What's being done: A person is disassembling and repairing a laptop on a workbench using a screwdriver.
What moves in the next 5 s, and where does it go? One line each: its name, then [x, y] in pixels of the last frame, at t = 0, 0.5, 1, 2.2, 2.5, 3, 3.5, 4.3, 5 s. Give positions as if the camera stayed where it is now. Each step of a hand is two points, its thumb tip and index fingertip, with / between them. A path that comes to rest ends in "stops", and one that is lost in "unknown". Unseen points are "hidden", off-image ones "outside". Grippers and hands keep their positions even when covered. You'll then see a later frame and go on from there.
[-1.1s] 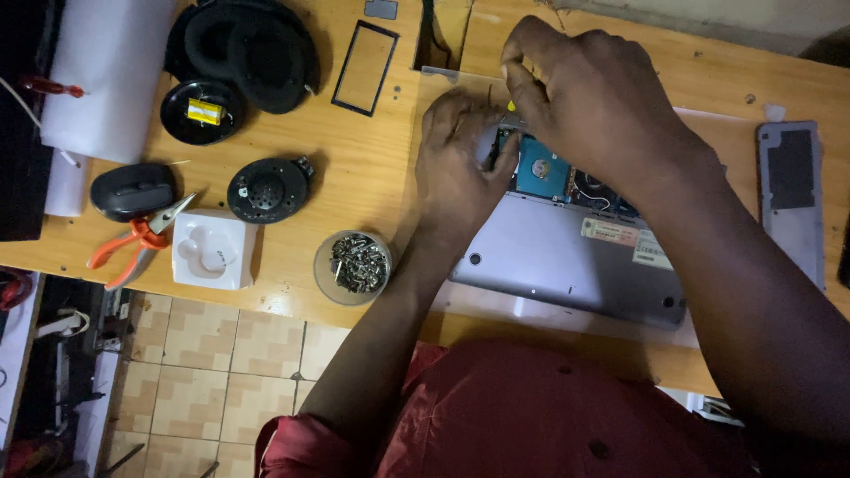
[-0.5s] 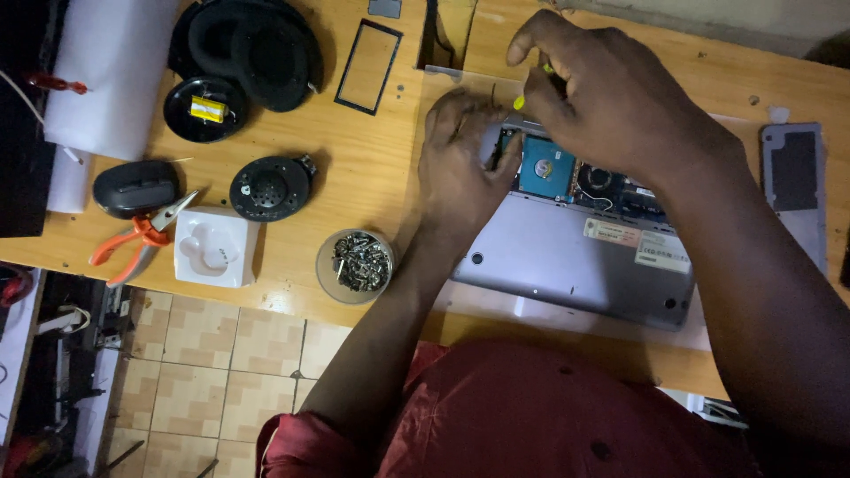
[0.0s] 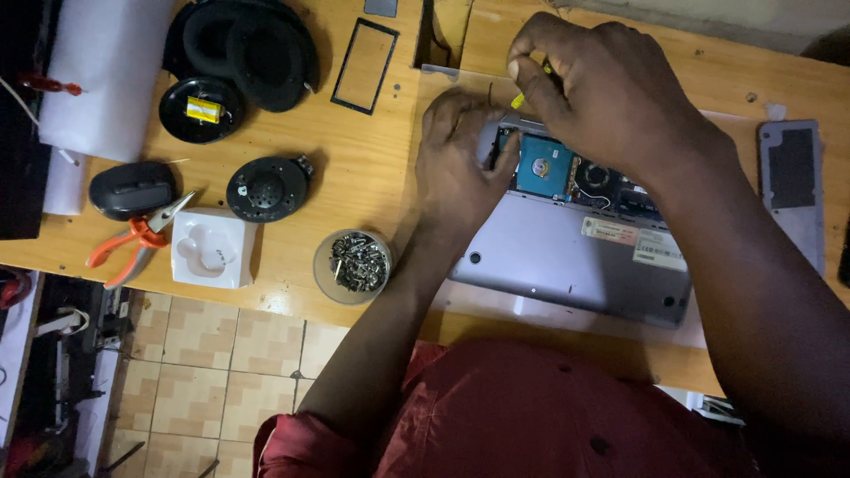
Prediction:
yellow and black screwdriver: [529, 88] [533, 78] [533, 80] [530, 83] [620, 143] [671, 195] [629, 273] [752, 316] [784, 272]
clear plastic cup of screws: [352, 266] [352, 266] [352, 266] [352, 266] [352, 266] [352, 266] [352, 266] [330, 258] [333, 258]
left hand: [512, 134]/[498, 109] [513, 132]/[484, 104] [514, 133]/[477, 108] [515, 134]/[478, 111] [517, 135]/[495, 102] [515, 137]/[499, 110] [421, 276]/[349, 236] [383, 270]/[323, 231] [530, 309]/[486, 241]
right hand: [519, 73]/[517, 63] [523, 87]/[513, 54] [524, 90]/[516, 58] [506, 83]/[513, 78] [631, 122]/[634, 125] [674, 184]/[686, 187] [632, 267]/[637, 267] [771, 327]/[770, 326] [773, 295]/[780, 280]

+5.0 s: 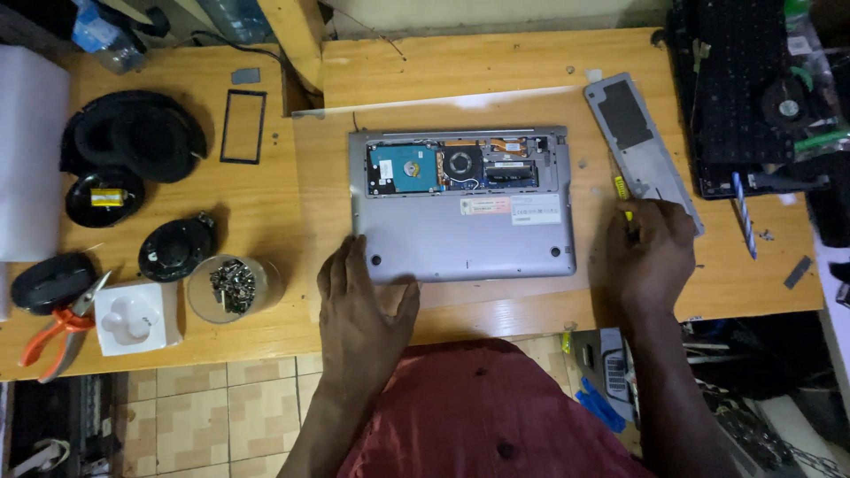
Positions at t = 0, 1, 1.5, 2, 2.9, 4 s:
silver Samsung laptop: [462, 204] [462, 207] [517, 221] [619, 159] [465, 216] [458, 219]
left hand: [412, 284]/[357, 236] [377, 240]/[348, 238] [433, 256]/[441, 292] [464, 284]/[460, 269] [367, 251]/[372, 218] [353, 235]/[361, 223]
right hand: [623, 218]/[623, 204] [564, 231]/[575, 236] [536, 220]/[527, 230] [598, 208]/[616, 184] [472, 267]/[426, 237] [594, 214]/[577, 181]

